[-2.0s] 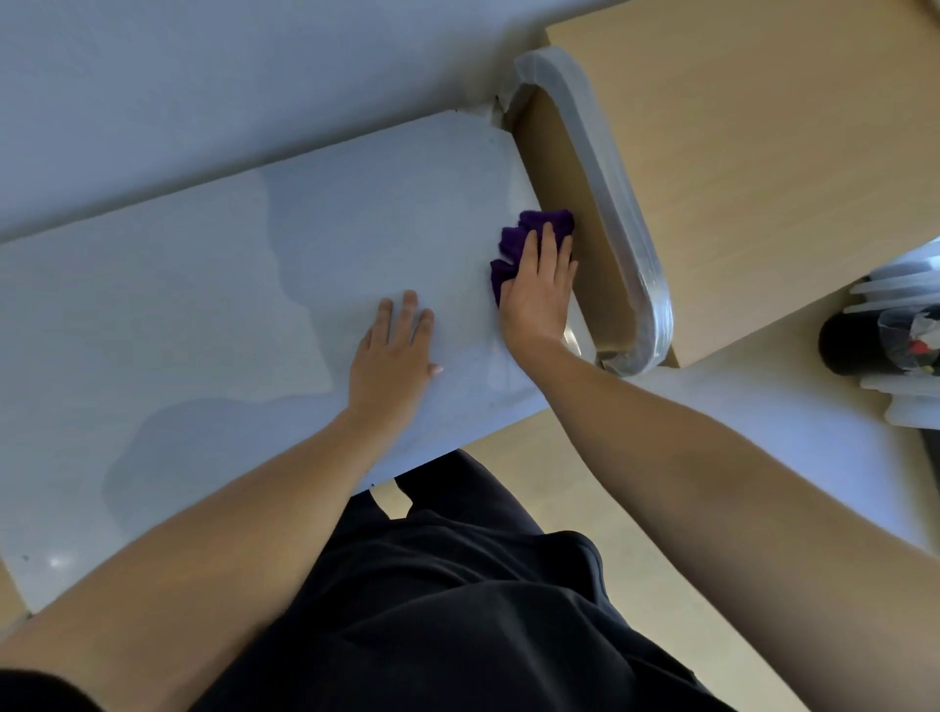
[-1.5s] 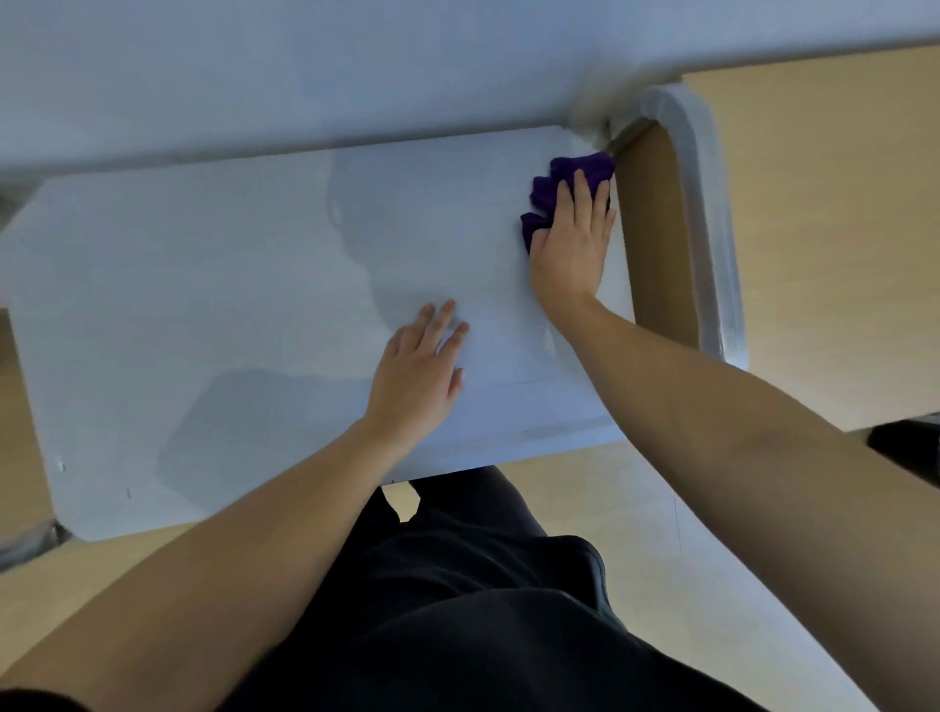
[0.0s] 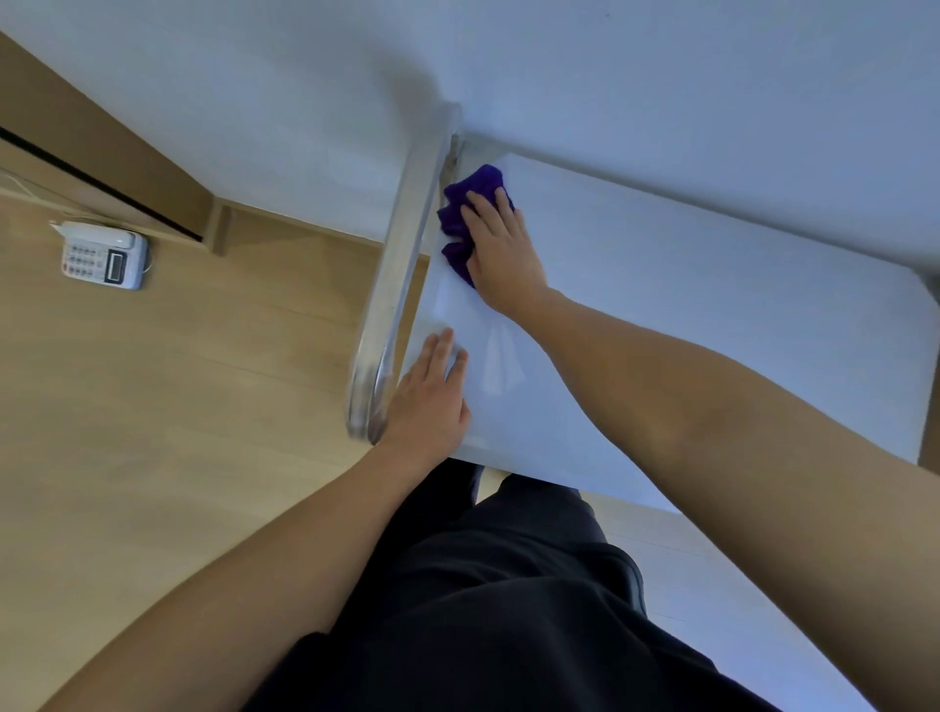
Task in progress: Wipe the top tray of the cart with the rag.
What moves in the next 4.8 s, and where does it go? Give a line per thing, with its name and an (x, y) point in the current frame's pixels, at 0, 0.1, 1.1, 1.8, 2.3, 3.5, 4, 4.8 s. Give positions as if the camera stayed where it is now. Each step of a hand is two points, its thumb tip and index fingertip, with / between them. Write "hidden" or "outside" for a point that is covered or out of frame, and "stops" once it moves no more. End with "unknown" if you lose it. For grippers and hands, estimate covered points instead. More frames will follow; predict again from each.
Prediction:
purple rag: (468, 214) (464, 234) (584, 286) (891, 365) (887, 443) (464, 338) (456, 188) (510, 332)
left hand: (461, 392)/(459, 342) (461, 393)/(459, 344) (534, 418)/(542, 372) (782, 478)/(798, 434) (774, 492)/(792, 450) (447, 448)/(457, 395) (449, 438)/(456, 387) (458, 448)/(464, 402)
right hand: (472, 249)/(469, 207) (475, 264)/(465, 227) (596, 317)/(589, 273) (894, 395)/(901, 351) (876, 479)/(891, 435) (478, 377)/(460, 335) (456, 218)/(455, 178) (524, 358)/(512, 323)

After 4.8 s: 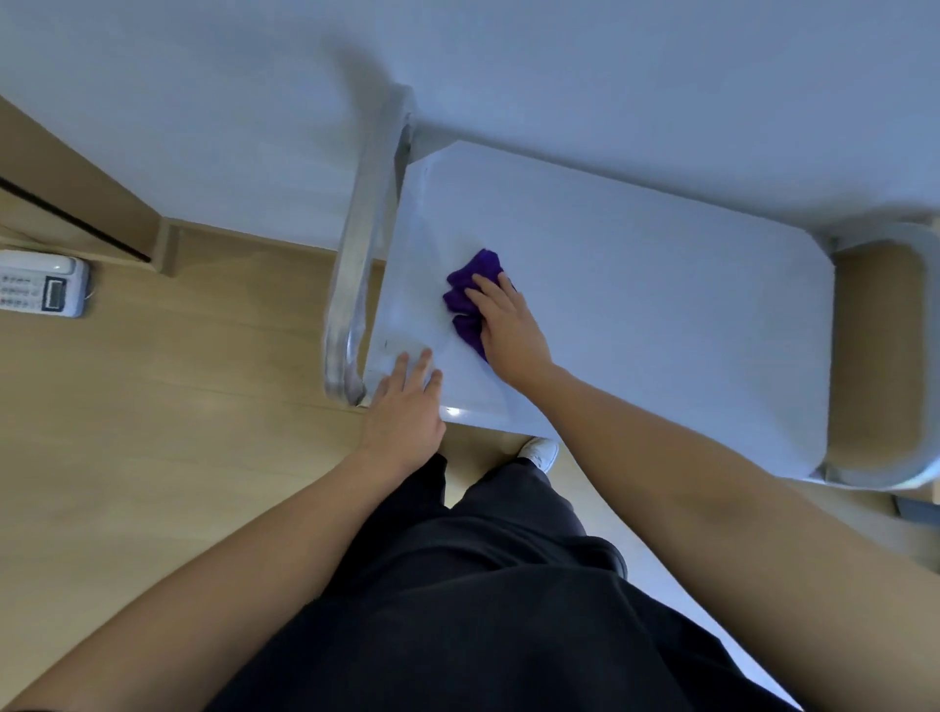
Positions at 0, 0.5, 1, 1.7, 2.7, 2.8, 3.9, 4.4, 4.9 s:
purple rag: (472, 297) (573, 377) (721, 411) (785, 424) (438, 360) (465, 352) (550, 392) (583, 378) (583, 376)
left hand: (434, 407)/(435, 365) (524, 430)/(538, 395) (648, 459)/(658, 428) (638, 467)/(649, 438) (416, 444)/(422, 400) (419, 441)/(424, 398) (544, 409)/(528, 374) (524, 367)/(531, 350) (548, 387)/(549, 358)
right hand: (487, 319)/(472, 289) (579, 409)/(572, 376) (729, 441)/(726, 404) (779, 453)/(784, 419) (449, 391)/(436, 352) (477, 386)/(466, 346) (561, 358)/(562, 332) (630, 372)/(636, 380) (619, 383)/(609, 345)

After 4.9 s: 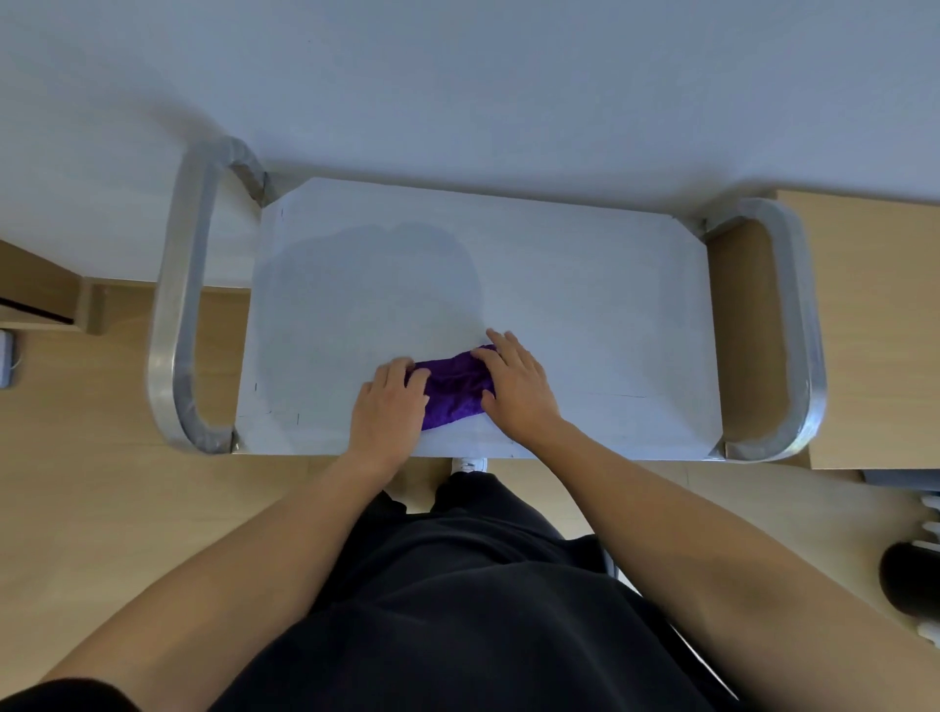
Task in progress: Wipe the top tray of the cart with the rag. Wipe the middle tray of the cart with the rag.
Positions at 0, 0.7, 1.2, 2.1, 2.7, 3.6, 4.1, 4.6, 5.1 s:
purple rag: (454, 388) (458, 334) (439, 386) (449, 385) (431, 394) (410, 573) (378, 594) (347, 468) (367, 421)
left hand: (420, 402)/(419, 373) (403, 375)/(406, 355) (412, 427)/(418, 410) (381, 434)/(388, 420) (315, 467)/(324, 447) (351, 618)/(356, 601) (299, 646)/(310, 605) (318, 492)/(322, 474) (356, 432)/(351, 416)
right hand: (490, 390)/(478, 353) (492, 363)/(483, 349) (473, 364)/(434, 332) (404, 378)/(440, 352) (408, 400)/(442, 377) (421, 579)/(416, 543) (387, 597)/(387, 559) (357, 473)/(357, 446) (366, 425)/(380, 395)

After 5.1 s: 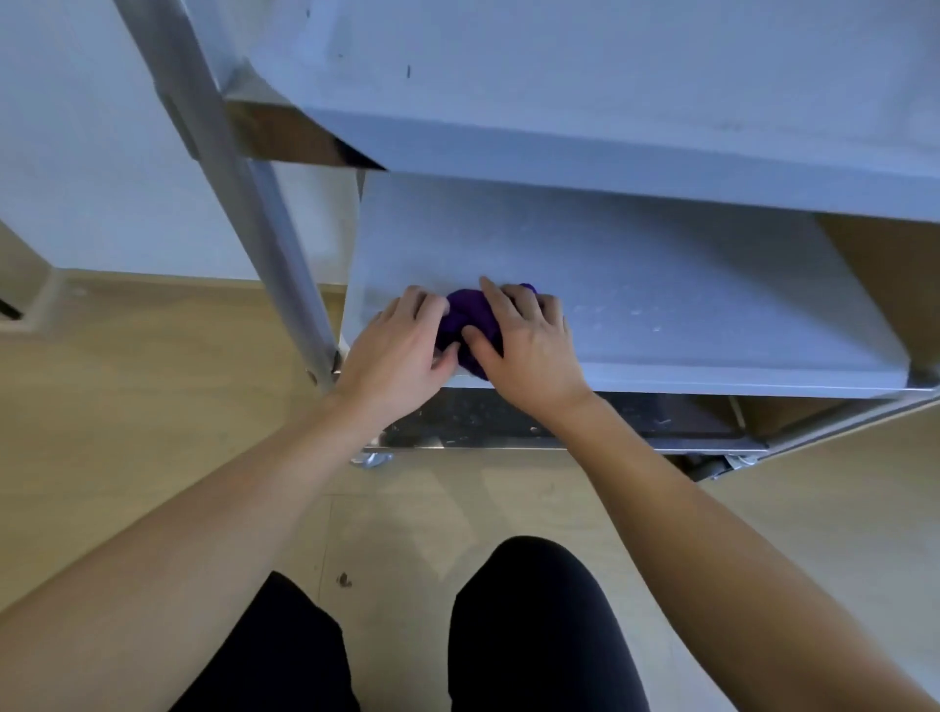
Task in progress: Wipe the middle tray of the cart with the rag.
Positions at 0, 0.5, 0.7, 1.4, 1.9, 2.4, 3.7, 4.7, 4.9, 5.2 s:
purple rag: (470, 323) (451, 346) (457, 343) (472, 302) (422, 284) (437, 319) (468, 244) (451, 212) (463, 265) (453, 240)
left hand: (452, 341)/(442, 311) (397, 319)/(419, 291) (390, 372)/(388, 326) (371, 400)/(379, 367) (381, 417)/(377, 349) (388, 431)/(381, 362) (415, 360)/(422, 347) (419, 356)/(418, 323) (422, 350)/(419, 316) (425, 350)/(422, 310)
right hand: (471, 327)/(490, 280) (482, 307)/(490, 289) (422, 336)/(430, 297) (435, 311)/(436, 272) (384, 294)/(376, 257) (407, 330)/(388, 305) (430, 252)/(431, 221) (415, 221)/(415, 189) (427, 276)/(425, 238) (416, 241)/(415, 210)

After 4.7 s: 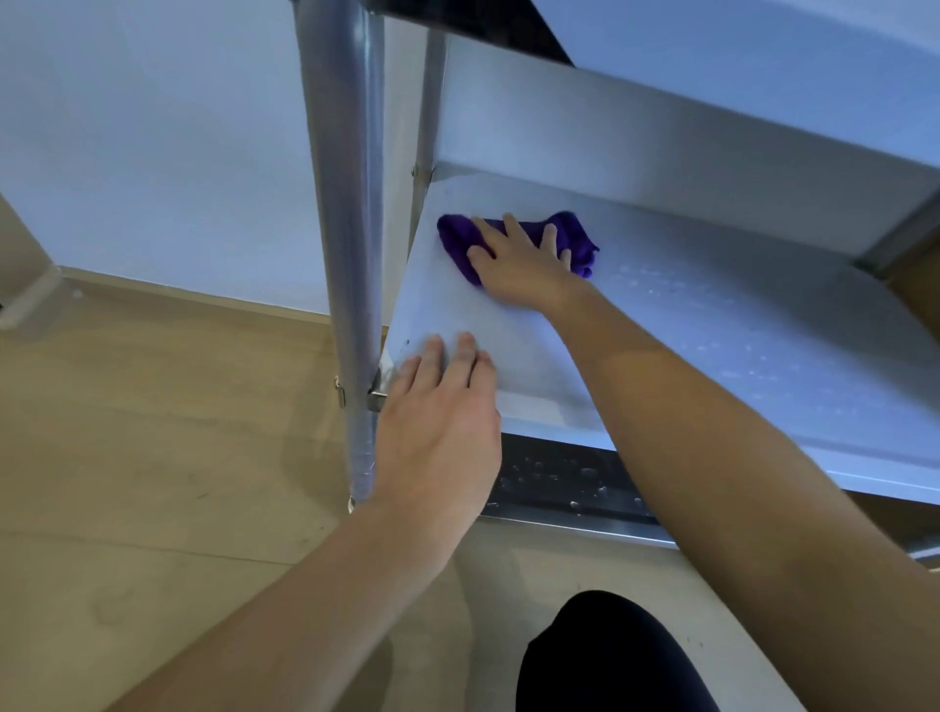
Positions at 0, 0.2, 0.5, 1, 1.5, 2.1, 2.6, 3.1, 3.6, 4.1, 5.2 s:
purple rag: (517, 244) (531, 301) (518, 274) (500, 204) (497, 202) (571, 339) (594, 320) (553, 315) (638, 330) (767, 355) (852, 378)
left hand: (473, 402)/(474, 361) (480, 395)/(477, 353) (482, 395)/(481, 346) (471, 432)/(468, 380) (463, 443)/(461, 391) (470, 393)/(469, 367) (480, 393)/(466, 368) (476, 387)/(471, 356) (583, 411)/(585, 380) (719, 451)/(716, 425) (815, 486)/(805, 444)
right hand: (477, 247)/(479, 215) (489, 307)/(489, 266) (477, 268)/(478, 236) (466, 201)/(468, 178) (470, 206)/(468, 189) (575, 376)/(526, 344) (532, 328)/(541, 301) (524, 339)/(531, 293) (621, 341)/(625, 305) (758, 370)/(764, 332) (864, 405)/(849, 361)

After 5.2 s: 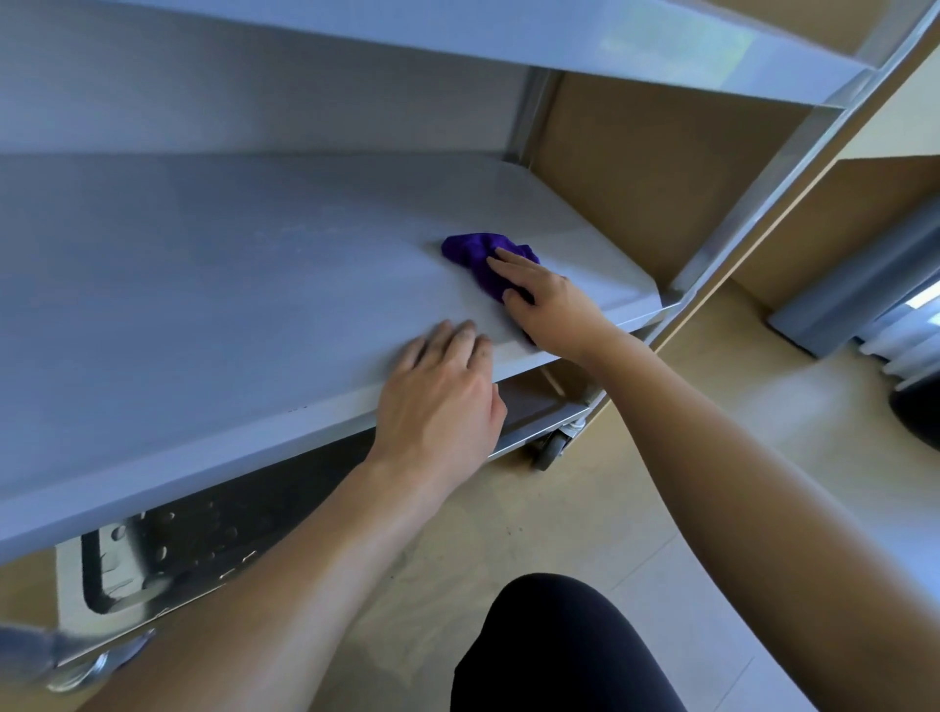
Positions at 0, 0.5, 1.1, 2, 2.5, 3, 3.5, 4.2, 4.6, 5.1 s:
purple rag: (495, 267) (584, 252) (549, 261) (530, 269) (522, 275) (298, 306) (163, 311) (520, 244) (556, 212) (422, 208)
left hand: (481, 386)/(472, 348) (482, 385)/(472, 337) (486, 388)/(478, 335) (479, 389)/(487, 327) (290, 453)/(255, 381) (127, 528)/(111, 439) (140, 489)/(130, 433) (437, 338)/(423, 299) (438, 336)/(430, 294) (427, 331)/(423, 292)
right hand: (510, 288)/(489, 253) (590, 259)/(581, 231) (549, 285)/(533, 254) (516, 289)/(503, 263) (505, 299)/(497, 266) (278, 352)/(263, 299) (165, 347)/(133, 303) (522, 258)/(513, 228) (557, 222)/(542, 205) (422, 231)/(409, 199)

